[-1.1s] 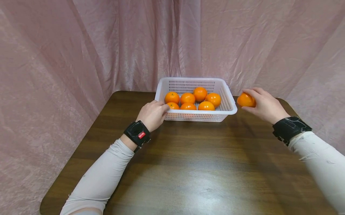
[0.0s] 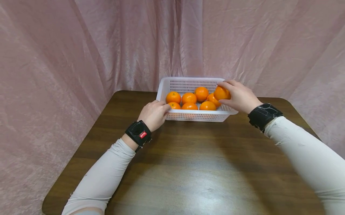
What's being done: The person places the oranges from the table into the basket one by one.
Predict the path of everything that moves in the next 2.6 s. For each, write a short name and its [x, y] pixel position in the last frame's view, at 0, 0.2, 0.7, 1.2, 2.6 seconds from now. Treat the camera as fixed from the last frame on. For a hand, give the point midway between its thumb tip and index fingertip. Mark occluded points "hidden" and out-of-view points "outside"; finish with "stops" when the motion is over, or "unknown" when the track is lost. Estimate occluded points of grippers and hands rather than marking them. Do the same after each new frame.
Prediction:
orange: [222, 93] [217, 93] [212, 94] [207, 94] [202, 103]
right hand: [216, 94] [211, 94] [207, 94] [202, 95] [198, 96]

